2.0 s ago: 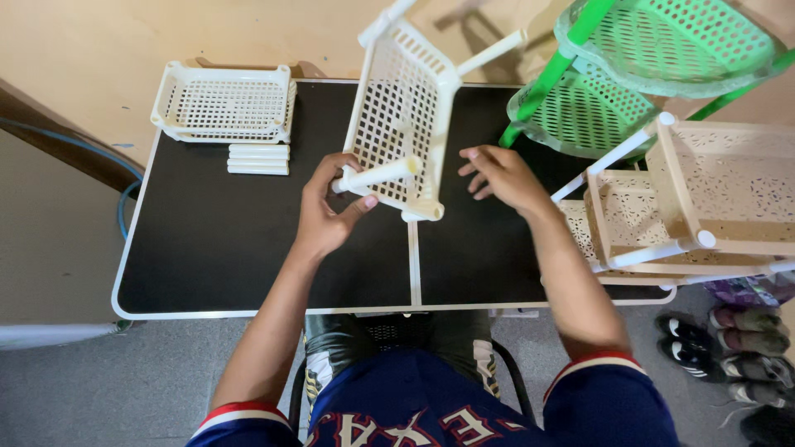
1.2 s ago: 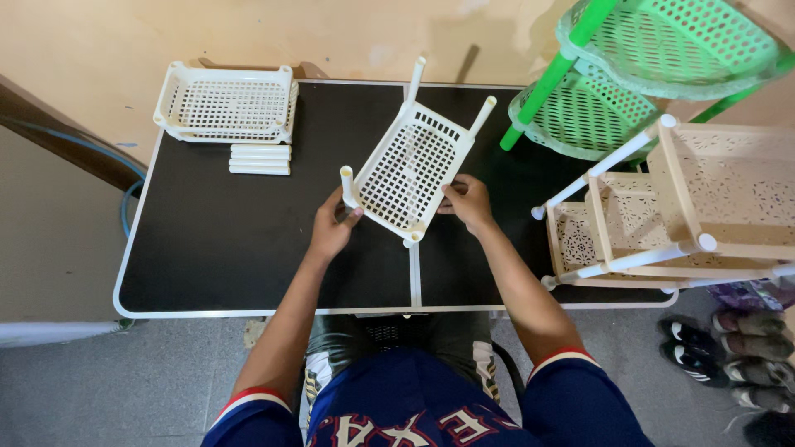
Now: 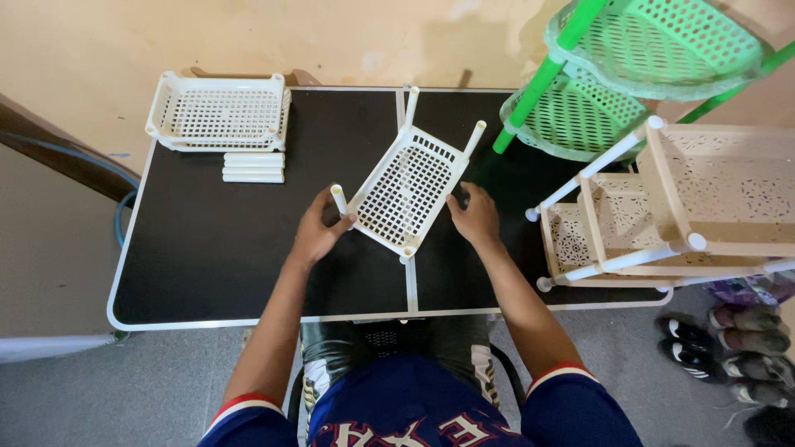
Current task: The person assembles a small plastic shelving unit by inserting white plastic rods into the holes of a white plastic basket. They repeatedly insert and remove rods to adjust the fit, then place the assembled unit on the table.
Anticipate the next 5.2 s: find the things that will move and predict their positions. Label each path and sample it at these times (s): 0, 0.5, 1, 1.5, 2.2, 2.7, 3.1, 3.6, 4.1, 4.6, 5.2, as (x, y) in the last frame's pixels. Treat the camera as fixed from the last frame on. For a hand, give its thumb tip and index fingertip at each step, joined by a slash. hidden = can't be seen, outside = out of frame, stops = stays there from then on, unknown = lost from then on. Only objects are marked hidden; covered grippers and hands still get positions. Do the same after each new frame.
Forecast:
white plastic basket with legs: (409, 190) (394, 197) stops
white plastic rod: (255, 156) (255, 156) (255, 156) (255, 156) (255, 156) (251, 174) (242, 167) (230, 169) (253, 179) (360, 171) (416, 208)
left hand: (353, 217)/(332, 186) (353, 209)/(323, 161) (261, 230)/(215, 191) (202, 245)/(159, 216) (206, 182)/(169, 161) (213, 178)/(176, 155) (198, 173)/(160, 147) (155, 184)/(143, 171) (162, 206)/(161, 194) (300, 185)/(300, 167) (379, 253)/(384, 260)
right hand: (448, 198)/(462, 187) (447, 173)/(458, 152) (326, 171)/(328, 145) (208, 209)/(202, 194) (245, 184)/(261, 158) (241, 183)/(257, 161) (231, 180)/(246, 153) (222, 190)/(236, 152) (229, 191)/(231, 175) (358, 188)/(362, 180) (423, 222)/(419, 214)

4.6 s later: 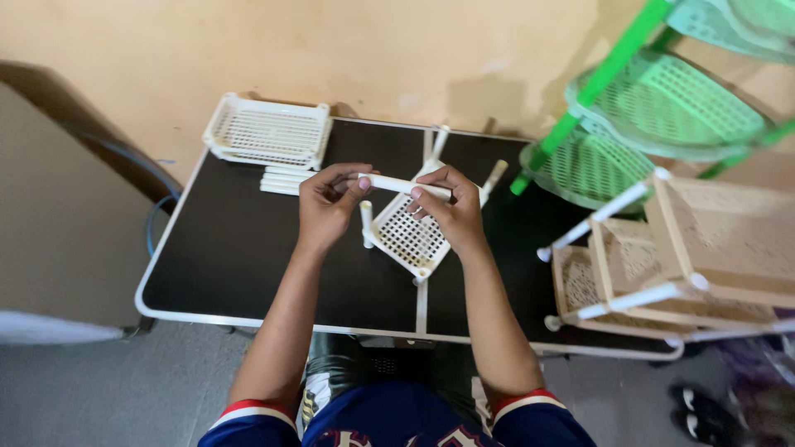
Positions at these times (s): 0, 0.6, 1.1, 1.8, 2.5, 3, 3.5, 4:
white plastic basket with legs: (416, 228) (429, 216) (425, 212) (416, 195) (413, 191) (413, 207) (418, 194) (422, 187)
white plastic rod: (405, 186) (448, 229) (435, 247) (431, 226) (453, 223) (463, 234) (463, 245) (467, 247)
left hand: (368, 180)/(370, 165) (413, 261)/(415, 270) (419, 269)/(395, 255) (423, 238)/(402, 200) (428, 238)/(427, 200) (432, 251)/(435, 220) stops
right hand: (415, 190)/(419, 184) (458, 238)/(454, 231) (441, 250)/(439, 241) (442, 233)/(437, 221) (463, 221)/(459, 212) (460, 235)/(464, 220) (456, 246)/(471, 243) (457, 250)/(455, 240)

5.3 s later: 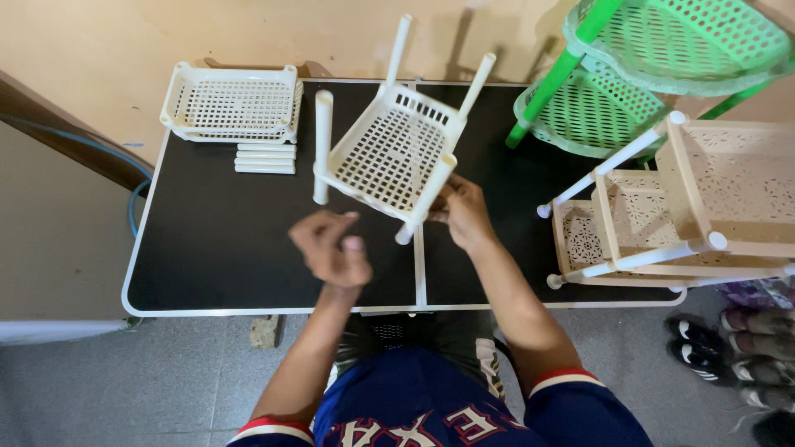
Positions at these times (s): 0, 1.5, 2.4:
white plastic basket with legs: (394, 151) (413, 187) (402, 205)
white plastic rod: (434, 186) (460, 232) (452, 249)
left hand: (357, 233)/(349, 211) (374, 224)/(373, 210) (321, 196)/(298, 160)
right hand: (437, 182)/(427, 179) (449, 200)/(446, 196) (427, 173)/(429, 142)

